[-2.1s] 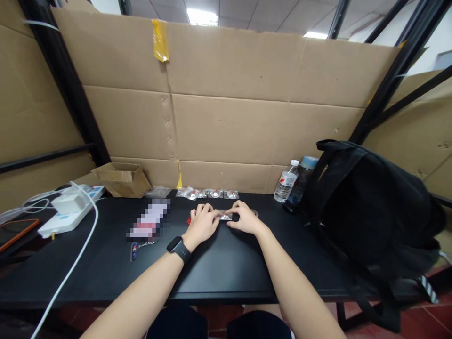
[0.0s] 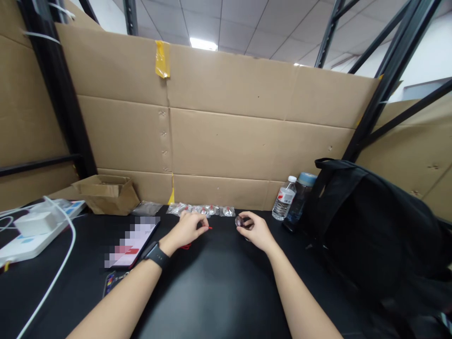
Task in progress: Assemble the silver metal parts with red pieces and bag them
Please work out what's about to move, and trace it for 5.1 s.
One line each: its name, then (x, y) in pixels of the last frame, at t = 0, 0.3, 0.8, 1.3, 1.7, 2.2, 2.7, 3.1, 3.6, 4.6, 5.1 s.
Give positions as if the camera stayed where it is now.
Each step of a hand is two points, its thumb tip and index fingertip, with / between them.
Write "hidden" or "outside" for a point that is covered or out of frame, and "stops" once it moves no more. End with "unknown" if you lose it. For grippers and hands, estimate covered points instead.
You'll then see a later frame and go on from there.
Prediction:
silver metal disc: (240, 221) (222, 226) (217, 230) (218, 229) (218, 229) (218, 230) (215, 236) (217, 247) stops
small red piece: (208, 228) (217, 225) (214, 231) (215, 230) (217, 231) (217, 229) (219, 233) (220, 244) stops
silver metal disc: hidden (249, 233) (249, 233) (249, 233) (249, 233) (249, 233) (249, 233) (249, 233) (248, 233) (239, 224) (224, 225)
small red piece: hidden hidden hidden hidden hidden hidden hidden hidden (190, 241) (190, 242) (213, 226)
left hand: (208, 227)/(206, 229) (216, 226)/(215, 225) (215, 230)/(217, 232) (210, 230)/(215, 231) (213, 230)/(216, 232) (214, 229)/(214, 231) (220, 239)/(222, 231) (201, 230)/(202, 228) (187, 244)/(190, 242) (189, 243)/(188, 242) (214, 227)/(212, 227)
right hand: (239, 229)/(239, 219) (221, 231)/(224, 219) (218, 242)/(219, 224) (219, 240)/(220, 224) (218, 239)/(221, 226) (222, 229)/(219, 232) (223, 229)/(223, 233) (221, 240)/(222, 243) (252, 243)/(246, 232) (240, 232)/(238, 219) (224, 236)/(225, 218)

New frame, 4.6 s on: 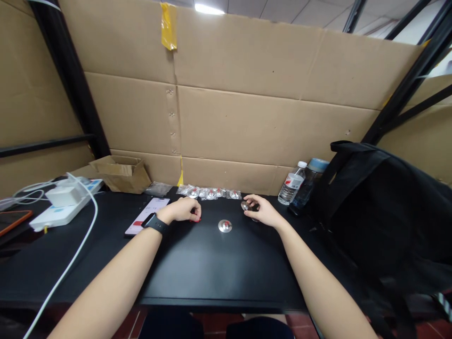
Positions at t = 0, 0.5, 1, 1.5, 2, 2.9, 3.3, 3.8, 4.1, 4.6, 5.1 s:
silver metal disc: (246, 205) (231, 205) (230, 206) (230, 206) (229, 206) (233, 210) (231, 217) (237, 214) stops
small red piece: (199, 219) (221, 205) (227, 207) (227, 207) (227, 207) (232, 212) (234, 214) (240, 211) stops
left hand: (199, 220)/(197, 219) (222, 206)/(220, 206) (226, 207)/(226, 208) (226, 205)/(226, 207) (226, 206)/(227, 208) (230, 212)/(234, 207) (230, 219)/(233, 214) (198, 197)/(201, 190) (164, 192)/(164, 189) (163, 196)/(159, 192) (156, 191)/(153, 191)
right hand: (246, 213)/(245, 201) (232, 214)/(233, 199) (227, 217)/(231, 200) (227, 218)/(231, 201) (227, 219)/(231, 205) (235, 213)/(234, 216) (237, 213)/(237, 217) (242, 209)/(242, 212) stops

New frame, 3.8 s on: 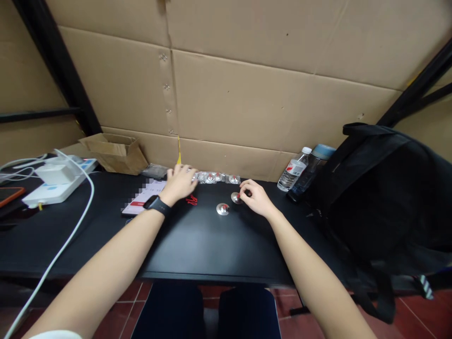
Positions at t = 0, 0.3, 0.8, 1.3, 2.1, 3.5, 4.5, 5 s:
silver metal disc: (222, 209) (222, 209) (222, 209) (222, 209) (222, 209) (222, 209) (223, 210) (223, 189)
silver metal disc: (236, 198) (236, 197) (237, 198) (236, 198) (236, 199) (236, 206) (237, 211) (237, 185)
small red piece: (239, 196) (239, 196) (240, 196) (238, 197) (239, 197) (237, 203) (239, 208) (240, 186)
small clear plastic bag: (155, 171) (155, 171) (161, 170) (155, 171) (155, 168) (219, 179) (227, 192) (227, 192)
left hand: (197, 180)/(199, 174) (161, 175)/(162, 171) (161, 178)/(157, 174) (153, 173)/(149, 173) (151, 180)/(155, 171) (219, 186)/(219, 187) (221, 203)/(219, 209) (224, 189)/(223, 191)
right hand: (241, 194)/(241, 197) (242, 194)/(241, 197) (242, 194)/(241, 197) (241, 194)/(240, 197) (242, 195)/(241, 198) (239, 201)/(240, 203) (243, 208)/(241, 210) (242, 186)/(240, 188)

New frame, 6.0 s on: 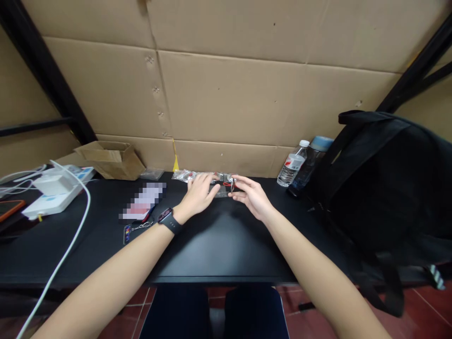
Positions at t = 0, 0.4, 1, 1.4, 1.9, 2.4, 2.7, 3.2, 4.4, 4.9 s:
silver metal disc: (227, 186) (234, 182) (237, 196) (239, 203) (237, 205) (229, 204) (229, 205) (227, 205) (227, 198) (229, 200)
silver metal disc: (232, 185) (241, 183) (242, 194) (243, 201) (240, 203) (232, 202) (231, 203) (229, 203) (229, 198) (231, 200)
small red piece: (228, 185) (235, 184) (239, 195) (242, 201) (239, 203) hidden hidden hidden hidden hidden
small clear plastic bag: (222, 191) (222, 195) (226, 200) (226, 198) (225, 199) (225, 200) (225, 201) (227, 204) (226, 198) (229, 200)
left hand: (219, 187)/(219, 181) (217, 205)/(219, 201) (223, 218)/(230, 213) (224, 222)/(233, 215) (223, 224)/(235, 216) (223, 225)/(236, 216) (222, 226)/(235, 217) (220, 213)/(227, 212) (217, 196)/(217, 187) (223, 199)/(224, 201)
right hand: (236, 183)/(232, 177) (236, 189)/(236, 177) (237, 202)/(235, 191) (241, 213)/(238, 204) (239, 215)/(240, 208) (236, 205)/(236, 197) (231, 200)/(233, 193) (230, 200)/(232, 194) (236, 195)/(237, 186) (236, 206)/(229, 199)

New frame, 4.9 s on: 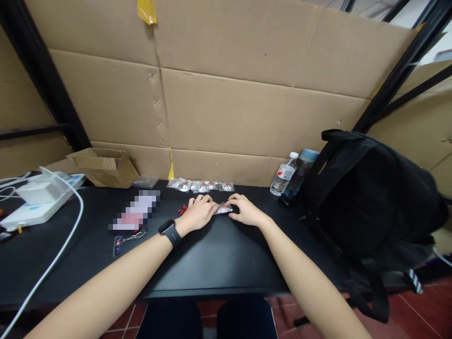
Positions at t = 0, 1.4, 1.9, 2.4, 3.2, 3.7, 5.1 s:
silver metal disc: (224, 208) (219, 206) (214, 190) stops
silver metal disc: (226, 208) (221, 205) (215, 189) stops
small clear plastic bag: (224, 208) (219, 205) (214, 189) stops
small clear plastic bag: hidden (145, 182) (145, 182) (145, 180) (145, 182) (222, 212) (217, 215)
silver metal disc: hidden hidden hidden (247, 207) (247, 207) (247, 206) (224, 203)
left hand: (218, 208)/(219, 210) (211, 206)/(209, 205) (137, 189)/(141, 182) (139, 178)/(142, 179) (144, 176)/(146, 177) (210, 218)/(215, 221) (218, 205)/(217, 207)
right hand: (231, 215)/(224, 208) (226, 212)/(223, 201) (221, 187)/(220, 180) (242, 195)/(240, 189) (248, 199)/(247, 194) (247, 212)/(244, 204) (225, 213)/(223, 198)

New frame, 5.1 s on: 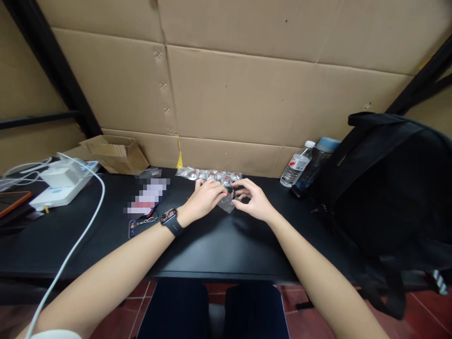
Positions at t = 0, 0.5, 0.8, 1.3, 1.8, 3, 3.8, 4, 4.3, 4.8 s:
silver metal disc: (233, 193) (229, 192) (228, 189) (227, 190) (239, 198) (235, 204) (238, 209) stops
small red piece: hidden (226, 191) (226, 189) (230, 191) (242, 196) (239, 201) stops
small red piece: hidden hidden hidden hidden hidden hidden hidden (201, 198) (207, 192) (212, 193)
left hand: (227, 194)/(226, 196) (226, 192)/(227, 194) (224, 190)/(226, 192) (224, 191)/(224, 193) (219, 199)/(226, 198) (227, 216)/(229, 217) (198, 195)/(200, 194) (201, 198)/(200, 199) (204, 191)/(203, 194) (211, 191)/(207, 192)
right hand: (234, 203)/(232, 187) (228, 203)/(230, 184) (228, 202)/(230, 184) (231, 194)/(231, 193) (242, 196)/(243, 198) (244, 200)/(243, 202) (256, 202)/(252, 194) (257, 204)/(252, 196) (258, 199)/(254, 194) (255, 215)/(249, 201)

